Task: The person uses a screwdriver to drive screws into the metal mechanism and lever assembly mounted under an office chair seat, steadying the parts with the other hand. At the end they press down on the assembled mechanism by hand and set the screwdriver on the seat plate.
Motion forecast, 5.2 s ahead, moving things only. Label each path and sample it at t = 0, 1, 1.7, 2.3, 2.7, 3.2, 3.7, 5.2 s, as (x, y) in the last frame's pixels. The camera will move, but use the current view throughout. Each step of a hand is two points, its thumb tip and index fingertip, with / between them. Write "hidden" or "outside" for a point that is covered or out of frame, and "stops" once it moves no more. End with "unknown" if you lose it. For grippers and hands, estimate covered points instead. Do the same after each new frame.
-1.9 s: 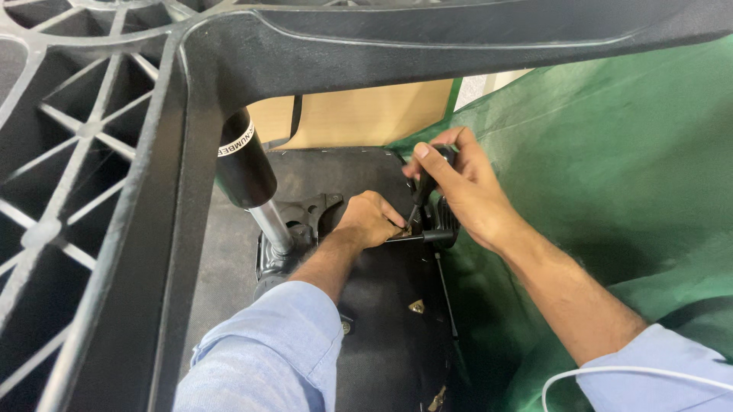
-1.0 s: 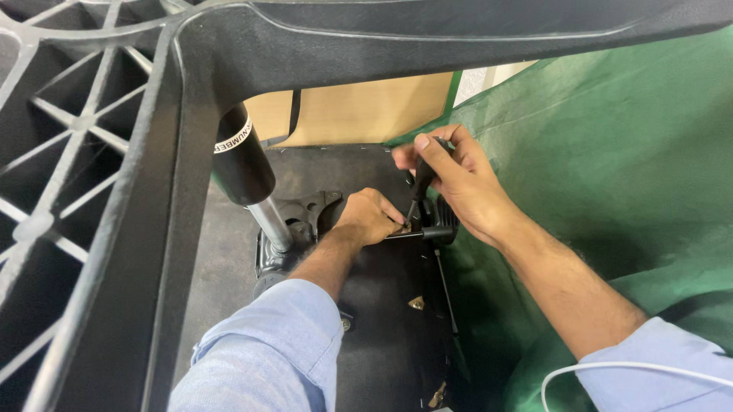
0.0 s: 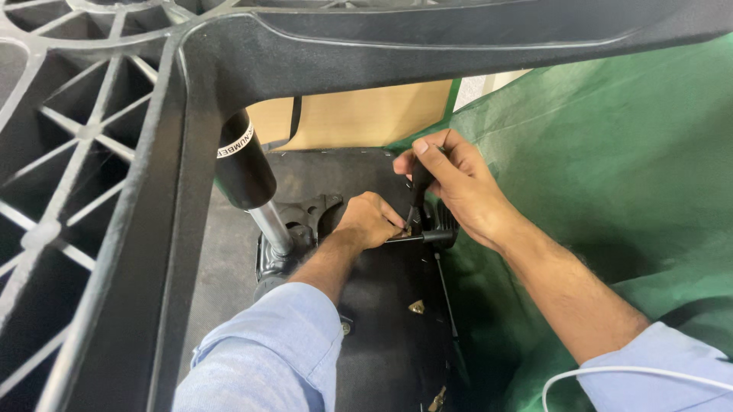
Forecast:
right hand: (424, 143)/(415, 153) (418, 165)/(446, 144) (421, 166)/(447, 143) (418, 162)/(422, 132) (410, 164)/(421, 131) (429, 155)/(435, 142) (427, 150)/(443, 149) (416, 159)/(437, 141)

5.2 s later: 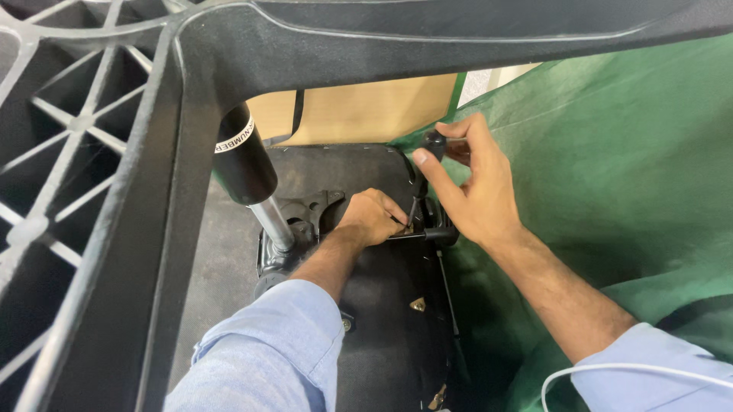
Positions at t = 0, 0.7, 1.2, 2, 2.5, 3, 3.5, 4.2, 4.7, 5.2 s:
black-handled screwdriver: (424, 174) (427, 176) (424, 173) (422, 173) (426, 174) (441, 175) (428, 175) (468, 151) (426, 185) (374, 186)
left hand: (402, 230)/(405, 223) (402, 229)/(407, 223) (404, 230)/(408, 223) (400, 230)/(407, 222) (401, 230)/(407, 223) (405, 231)/(407, 222) (402, 230)/(407, 222) (366, 221)/(363, 199) (304, 269)/(258, 226) (300, 287)/(278, 288)
right hand: (421, 154)/(442, 136) (422, 158)/(440, 137) (423, 151)/(436, 136) (413, 162)/(442, 137) (420, 159)/(447, 133) (429, 175)/(458, 127) (422, 173)/(437, 129) (461, 146)/(508, 113) (417, 183)/(461, 174) (364, 186)/(372, 178)

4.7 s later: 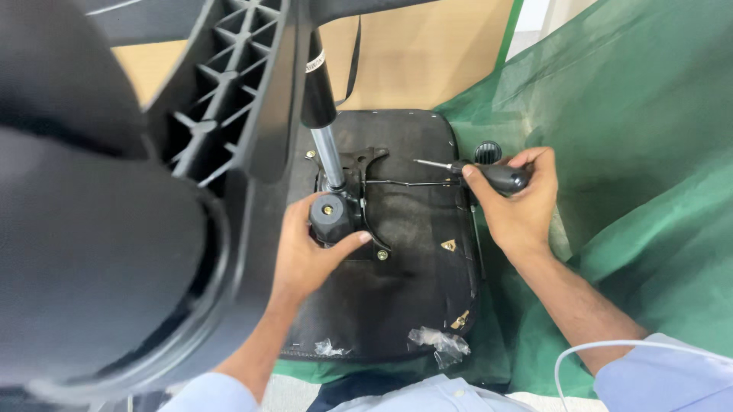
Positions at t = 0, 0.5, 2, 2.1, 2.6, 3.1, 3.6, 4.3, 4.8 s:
black-handled screwdriver: (479, 173) (427, 173) (447, 203) (446, 206) (441, 210) (445, 223) (374, 306) (486, 184) (480, 135)
black five-legged chair base: (252, 9) (252, 9) (252, 9) (252, 9) (252, 9) (252, 9) outside outside outside
small brass screw: hidden hidden hidden hidden hidden hidden hidden (416, 199) (404, 185)
left hand: (360, 240)/(324, 199) (347, 262)/(324, 263) (323, 314)/(280, 266) (321, 316)/(279, 274) (320, 320)/(289, 293) (305, 306)/(288, 291) (312, 252)/(313, 246) (412, 204)/(412, 192) (391, 176)/(394, 172)
right hand: (470, 170)/(512, 165) (418, 172)/(426, 166) (444, 197)/(451, 196) (445, 204)/(451, 199) (439, 208)/(444, 201) (439, 218)/(449, 199) (339, 309)/(307, 177) (479, 206)/(482, 146) (475, 135)/(490, 111)

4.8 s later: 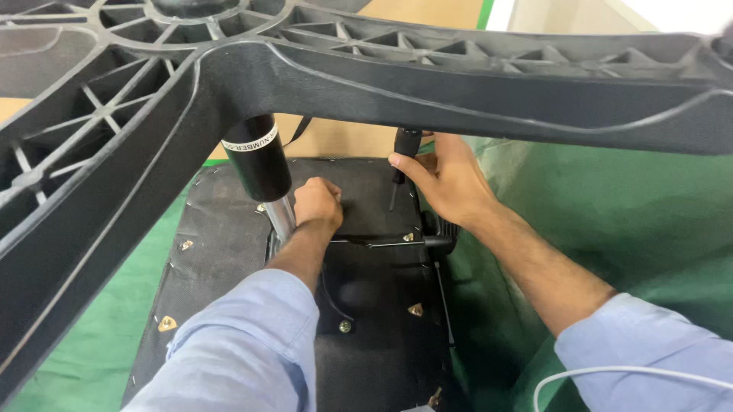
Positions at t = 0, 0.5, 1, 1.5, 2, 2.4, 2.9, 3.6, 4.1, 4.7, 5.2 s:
black-handled screwdriver: (403, 160) (385, 157) (383, 159) (383, 161) (364, 153) (360, 155) (353, 152) (351, 157) (357, 161) (373, 159) (376, 163)
small brass screw: (338, 212) (341, 198) stops
left hand: (335, 198)/(338, 194) (335, 199)/(333, 194) (332, 200)/(331, 196) (340, 198)/(331, 196) (339, 200)/(336, 195) (340, 201)/(334, 196) (338, 198)/(332, 192) (345, 200)/(335, 196) (349, 209)/(338, 197) (327, 190)/(315, 195) (334, 196)/(332, 196)
right hand: (396, 162)/(412, 135) (382, 157)/(400, 125) (379, 158)/(398, 123) (380, 161)/(398, 131) (365, 153)/(380, 127) (362, 157)/(375, 120) (349, 150)/(365, 132) (357, 161)/(337, 152) (369, 168)/(351, 156) (384, 168)/(374, 154) (385, 172)/(376, 156)

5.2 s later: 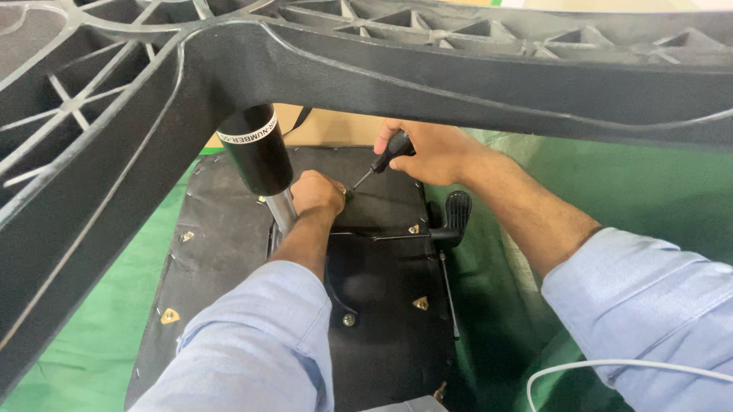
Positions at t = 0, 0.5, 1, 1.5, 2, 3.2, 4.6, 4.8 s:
black-handled screwdriver: (385, 158) (381, 161) (380, 162) (393, 155) (398, 161) (400, 170) (381, 161) (377, 163)
left hand: (338, 189)/(336, 188) (341, 196)/(322, 190) (339, 190)/(330, 190) (366, 188)/(336, 184) (347, 185)/(346, 184) (338, 189)/(339, 183) (346, 192)/(340, 185) (345, 192)/(341, 187)
right hand: (394, 168)/(385, 151) (391, 169)/(382, 152) (388, 171)/(380, 153) (400, 163)/(396, 142) (405, 165)/(404, 148) (404, 170)/(404, 160) (386, 165)/(384, 153) (383, 169)/(379, 156)

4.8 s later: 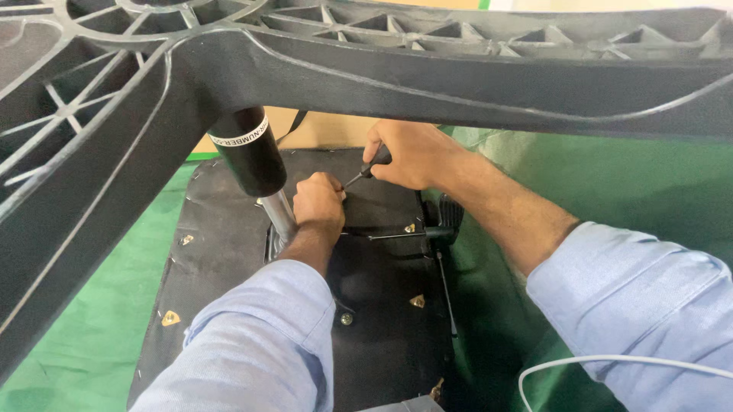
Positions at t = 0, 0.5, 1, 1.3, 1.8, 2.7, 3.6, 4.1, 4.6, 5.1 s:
black-handled screwdriver: (372, 166) (372, 167) (369, 170) (359, 175) (360, 172) (349, 193) (355, 189) (351, 197) (357, 206) (344, 163)
right hand: (378, 172)/(374, 159) (379, 173)/(372, 159) (380, 176)/(369, 164) (368, 177)/(358, 163) (362, 177)/(361, 164) (358, 177)/(359, 163) (376, 181)/(368, 175) (362, 192)/(358, 175) (363, 212)/(375, 191) (335, 181)/(333, 144)

